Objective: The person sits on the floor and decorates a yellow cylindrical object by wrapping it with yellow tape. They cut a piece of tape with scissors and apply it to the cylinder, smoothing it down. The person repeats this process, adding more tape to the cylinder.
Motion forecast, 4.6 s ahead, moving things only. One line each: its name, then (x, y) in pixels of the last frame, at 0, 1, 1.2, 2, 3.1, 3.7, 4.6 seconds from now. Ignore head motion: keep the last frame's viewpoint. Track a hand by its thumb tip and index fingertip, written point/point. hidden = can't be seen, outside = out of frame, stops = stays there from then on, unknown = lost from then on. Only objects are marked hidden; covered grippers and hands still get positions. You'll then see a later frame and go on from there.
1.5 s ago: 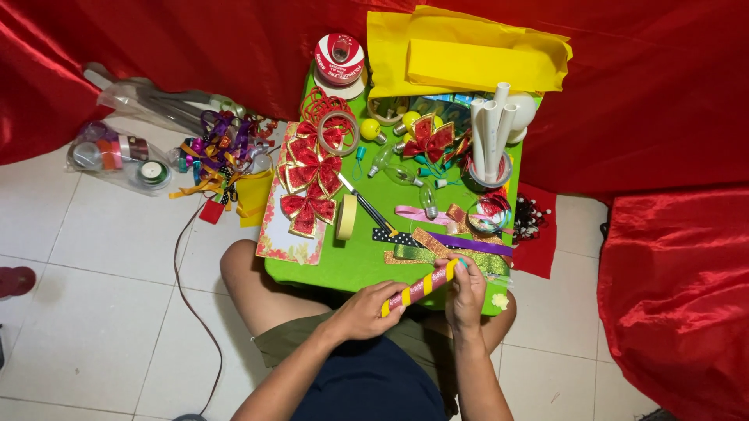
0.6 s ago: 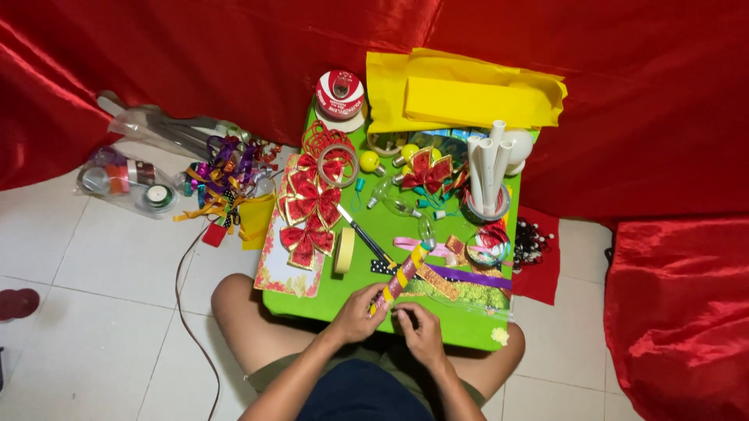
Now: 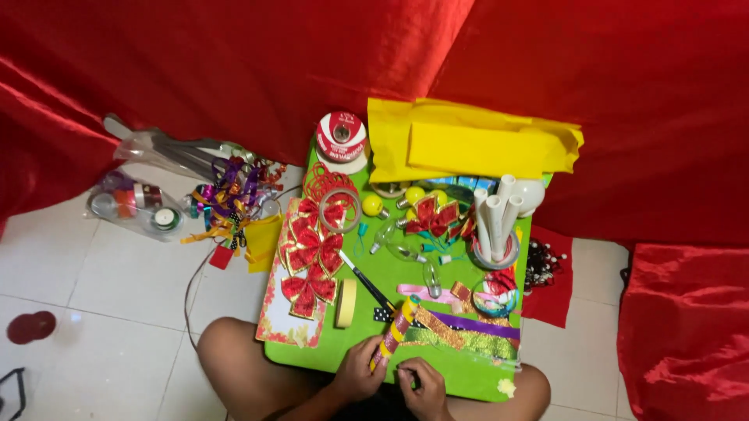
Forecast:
yellow and pink striped cylinder: (394, 334) (381, 355) (383, 359) (384, 346) (384, 346) (383, 340) (382, 341)
left hand: (387, 357)/(389, 343) (381, 371)/(385, 360) (380, 372)/(389, 355) (387, 369)/(393, 351) (389, 366)/(394, 338) (389, 363)/(394, 339) (393, 373)/(393, 334)
right hand: (400, 370)/(398, 371) (397, 380)/(396, 380) (392, 385)/(390, 382) (379, 394)/(388, 367) (385, 404)/(383, 372) (388, 400)/(390, 363) (392, 389)/(389, 360)

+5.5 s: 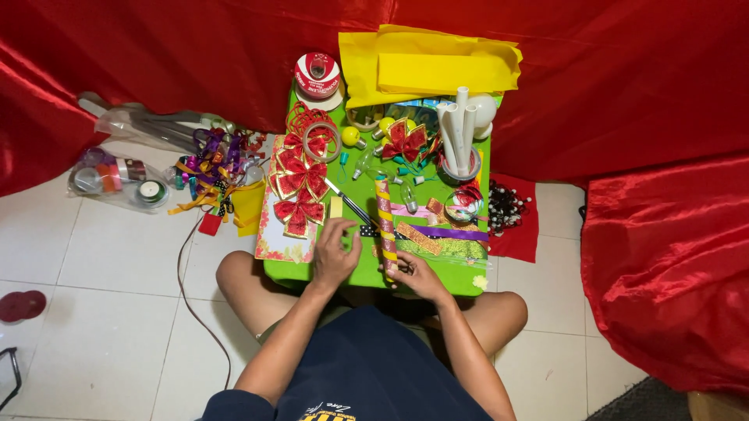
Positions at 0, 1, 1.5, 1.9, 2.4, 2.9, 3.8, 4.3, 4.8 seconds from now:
yellow and pink striped cylinder: (387, 232) (396, 225) (383, 230) (363, 242) stops
roll of pale yellow masking tape: (336, 214) (371, 188) (364, 185) stops
left hand: (355, 234)/(356, 225) (353, 196)/(367, 177) (364, 235)/(358, 212) (367, 248)/(362, 226) (364, 248)/(360, 227) (363, 248)/(359, 225) (363, 247)/(360, 225) stops
right hand: (386, 274)/(384, 251) (388, 267)/(389, 247) (383, 273)/(384, 250) (377, 284)/(373, 263) (394, 248)/(395, 237) (394, 236)/(398, 232) (401, 239)/(403, 236) (397, 239)/(398, 238) (378, 276)/(379, 273)

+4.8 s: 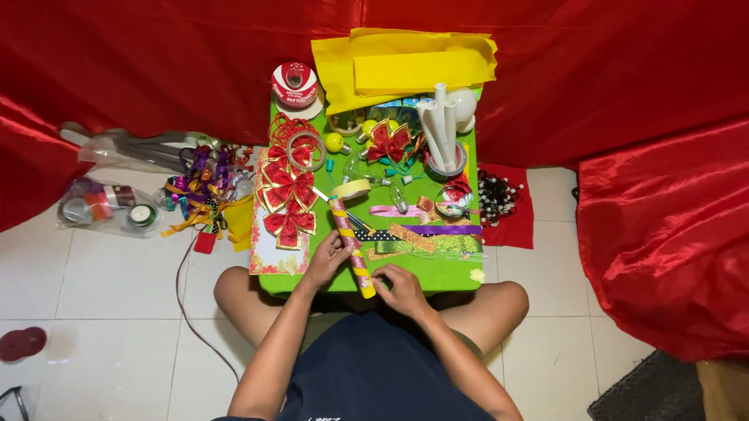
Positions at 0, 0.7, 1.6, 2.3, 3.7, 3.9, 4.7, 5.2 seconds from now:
yellow and pink striped cylinder: (352, 248) (350, 248) (348, 245) (346, 246) (338, 266) (343, 271) (361, 278) (356, 277)
left hand: (352, 249)/(352, 229) (349, 248)/(350, 227) (349, 248)/(350, 227) (348, 248)/(348, 227) (357, 258)/(347, 247) (369, 269)/(356, 255) (382, 281)/(374, 263) (368, 268)/(362, 254)
right hand: (372, 281)/(373, 277) (375, 272)/(376, 269) (380, 273)/(381, 265) (392, 245)/(392, 244) (364, 276)/(363, 274) (370, 279)/(368, 269) (383, 269)/(382, 268) (396, 260)/(395, 258)

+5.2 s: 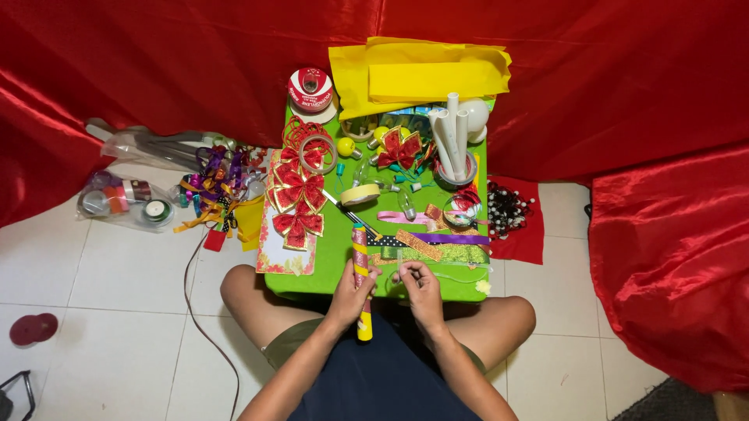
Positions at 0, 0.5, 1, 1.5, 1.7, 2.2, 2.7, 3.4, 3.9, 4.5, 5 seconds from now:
yellow and pink striped cylinder: (362, 282) (359, 287) (332, 263) (334, 267) (334, 265) (332, 269) stops
roll of pale yellow masking tape: (360, 195) (360, 195) (360, 195) (360, 195) (360, 195) (360, 195) (360, 195) (374, 238) (382, 273) (392, 263) (393, 260)
thin pale string: (428, 275) (409, 272) (409, 265) (417, 266) (419, 262) (415, 264) (422, 273) stops
left hand: (374, 274)/(369, 260) (370, 280)/(367, 262) (339, 265)/(335, 247) (344, 269)/(338, 253) (342, 267)/(336, 252) (346, 265)/(335, 247) (352, 244)/(340, 225) (352, 252)/(351, 232) (361, 282)/(365, 263) (374, 275)/(376, 268) (374, 271)/(373, 267)
right hand: (402, 268)/(401, 265) (392, 263)/(390, 258) (416, 255)/(414, 251) (415, 263)/(414, 258) (414, 262)/(415, 257) (413, 263)/(412, 259) (413, 267)/(413, 256) (404, 281)/(408, 256) (397, 288)/(398, 257) (388, 286)/(392, 271) (383, 285)/(386, 275)

